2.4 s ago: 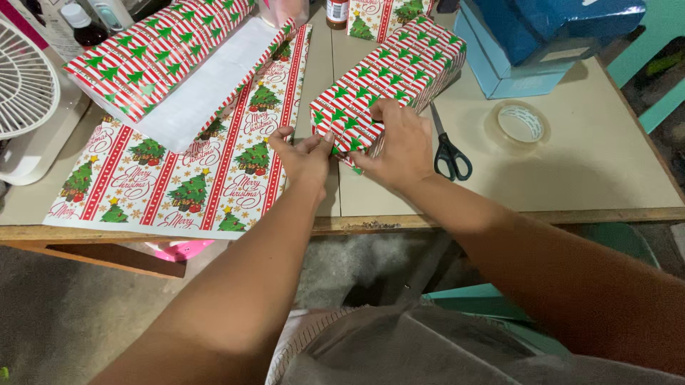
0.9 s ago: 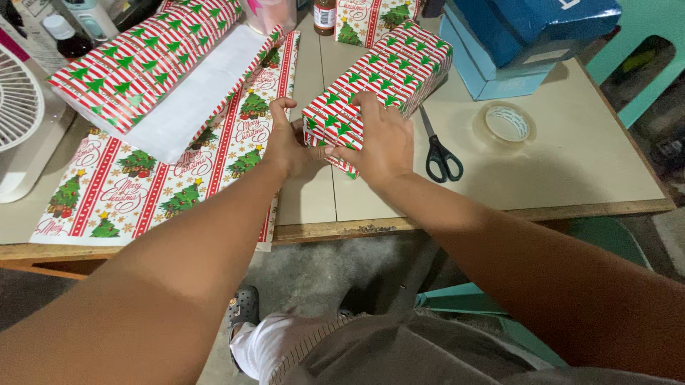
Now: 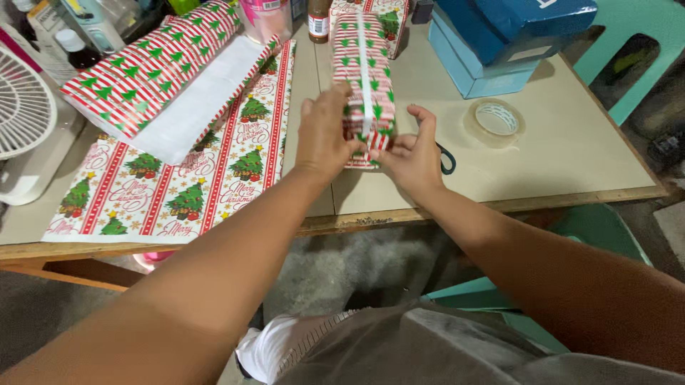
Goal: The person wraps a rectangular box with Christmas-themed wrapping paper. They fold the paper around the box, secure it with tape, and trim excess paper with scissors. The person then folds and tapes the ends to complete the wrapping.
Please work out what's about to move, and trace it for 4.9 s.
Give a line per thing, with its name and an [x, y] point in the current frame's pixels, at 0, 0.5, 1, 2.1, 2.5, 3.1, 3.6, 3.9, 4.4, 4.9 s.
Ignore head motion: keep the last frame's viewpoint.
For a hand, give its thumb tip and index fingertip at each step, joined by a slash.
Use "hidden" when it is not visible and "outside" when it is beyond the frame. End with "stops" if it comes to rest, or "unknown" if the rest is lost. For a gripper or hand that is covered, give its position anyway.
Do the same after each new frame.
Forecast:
left hand: [364, 147]/[349, 91] [351, 157]/[353, 110] [347, 149]/[351, 113] [354, 152]/[354, 113] [348, 152]/[354, 116] [349, 150]/[356, 113] [347, 149]/[357, 90] [349, 150]/[356, 92] [356, 149]/[365, 98] [357, 150]/[365, 105]
right hand: [374, 155]/[410, 113] [364, 158]/[396, 79] [363, 158]/[392, 93] [360, 154]/[384, 103] [361, 156]/[383, 104] [368, 132]/[372, 113] [382, 125]/[387, 122] [372, 157]/[374, 160] stops

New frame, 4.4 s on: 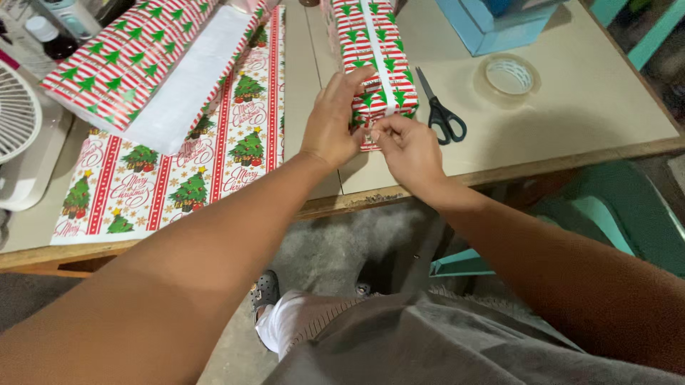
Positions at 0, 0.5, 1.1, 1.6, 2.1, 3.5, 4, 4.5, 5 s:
box wrapped in red-striped Christmas tree paper: [374, 62] [372, 65] [371, 65] [370, 61] [372, 59] [373, 55] [372, 52] [372, 50] outside
left hand: [363, 128]/[371, 69] [364, 128]/[371, 78] [365, 130]/[372, 81] [363, 131]/[373, 81] [365, 129]/[374, 82] [367, 127]/[367, 85] [365, 122]/[365, 90] [365, 139]/[345, 105] [385, 19]/[370, 22]
right hand: [374, 135]/[377, 132] [380, 135]/[381, 136] [373, 131]/[380, 136] [369, 125]/[385, 133] [374, 122]/[408, 99] [371, 141]/[414, 99] [368, 130]/[413, 98] [392, 142]/[404, 106] [430, 16]/[423, 34]

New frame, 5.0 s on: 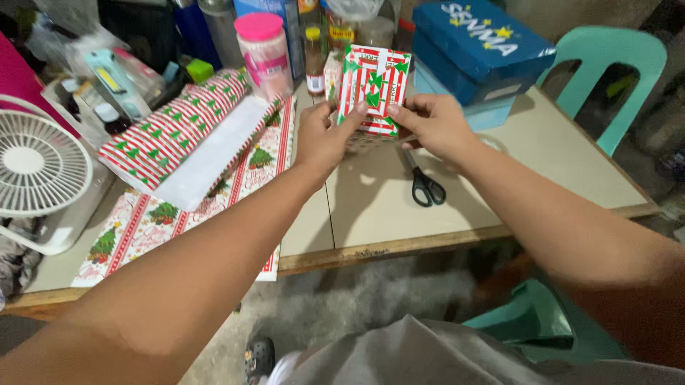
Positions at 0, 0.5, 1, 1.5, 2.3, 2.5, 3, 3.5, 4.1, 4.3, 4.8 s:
box wrapped in red-striped Christmas tree paper: [372, 96] [374, 101] [379, 89] [374, 101] [341, 142] [341, 143] [341, 140] [343, 147] [343, 145] [344, 145] [348, 129]
left hand: [360, 110]/[353, 110] [354, 91]/[352, 70] [336, 47]/[323, 35] [332, 83]/[340, 91] [341, 207]/[308, 154] [350, 203]/[307, 149] [347, 199]/[309, 153] [330, 148]/[314, 160] [331, 150]/[314, 154] [331, 148]/[318, 148] [331, 156]/[307, 130]
right hand: [391, 108]/[391, 118] [430, 61]/[418, 71] [431, 77]/[425, 86] [415, 106]/[414, 100] [370, 206]/[368, 164] [357, 210]/[368, 162] [353, 199]/[373, 174] [358, 153]/[368, 156] [354, 156]/[365, 157] [354, 154]/[364, 151] [368, 138]/[379, 127]

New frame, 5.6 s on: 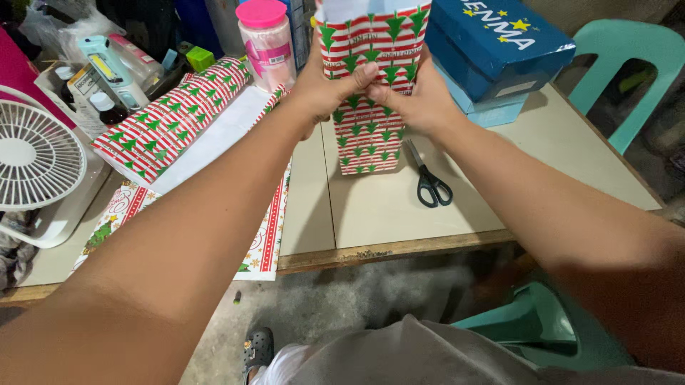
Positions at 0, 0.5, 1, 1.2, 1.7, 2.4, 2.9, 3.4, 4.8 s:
box wrapped in red-striped Christmas tree paper: [370, 86] [372, 94] [362, 88] [370, 94] [364, 100] [370, 102] [517, 70] stops
black-handled scissors: [428, 180] [428, 180] [428, 180] [428, 180] [428, 180] [428, 180] [377, 161] [351, 151] [553, 127]
left hand: [374, 71]/[340, 26] [331, 59]/[334, 49] [354, 66]/[317, 70] [360, 61]/[344, 63] [343, 61]/[324, 69] [367, 51]/[307, 57] [454, 165]/[458, 148] [356, 186]/[358, 171] [452, 169]/[439, 171]
right hand: [372, 90]/[395, 40] [419, 53]/[398, 50] [390, 77]/[391, 77] [395, 61]/[396, 68] [382, 72]/[394, 67] [391, 68]/[401, 70] [492, 184]/[487, 185] [445, 183]/[441, 188] [520, 154]/[518, 130]

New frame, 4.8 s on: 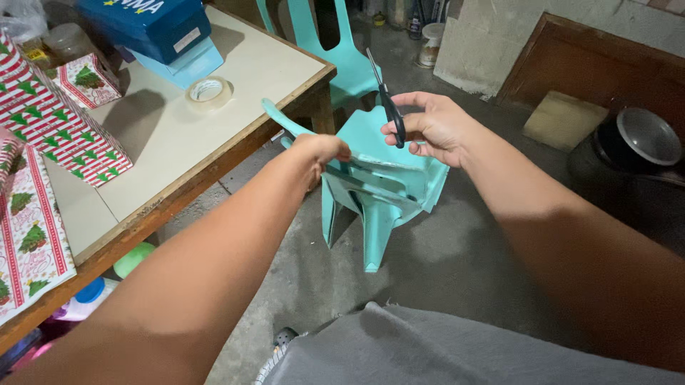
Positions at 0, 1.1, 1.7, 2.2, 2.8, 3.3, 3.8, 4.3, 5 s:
black-handled scissors: [389, 105] [420, 91] [415, 88] [414, 88] [424, 91] [427, 131] [383, 156] [378, 163] [378, 163]
left hand: [349, 151]/[340, 155] [343, 59]/[348, 70] [347, 65]/[355, 74] [349, 70]/[356, 76] [345, 56]/[352, 71] [376, 82]/[347, 59] [358, 116]/[339, 83] [349, 83]/[325, 39] [288, 4]/outside
right hand: [391, 127]/[389, 103] [422, 98]/[406, 105] [419, 101]/[398, 100] [416, 101]/[396, 100] [437, 114]/[415, 97] [441, 152]/[416, 132] [397, 166]/[389, 161] [393, 133]/[383, 133] outside

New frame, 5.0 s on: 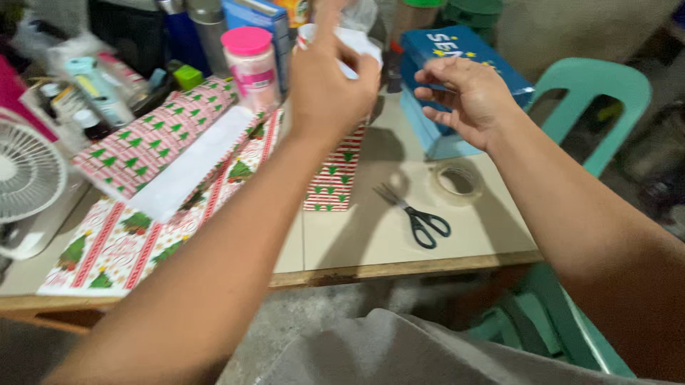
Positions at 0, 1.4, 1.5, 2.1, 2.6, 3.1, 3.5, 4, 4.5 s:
box wrapped in red-striped Christmas tree paper: [338, 150] [327, 133] stops
left hand: [364, 59]/outside [313, 102]/[256, 69] [312, 101]/[256, 68] [307, 100]/[262, 73] [308, 101]/[262, 75] [305, 101]/[265, 75] [301, 101]/[267, 78] [300, 99]/[265, 76] [313, 101]/[267, 79]
right hand: [434, 66]/[432, 65] [335, 110]/[386, 70] [336, 110]/[387, 73] [335, 63]/[342, 37] [327, 73]/[330, 64] [329, 64]/[334, 74] [326, 78]/[329, 84] [328, 113]/[337, 83] [329, 94]/[330, 79]

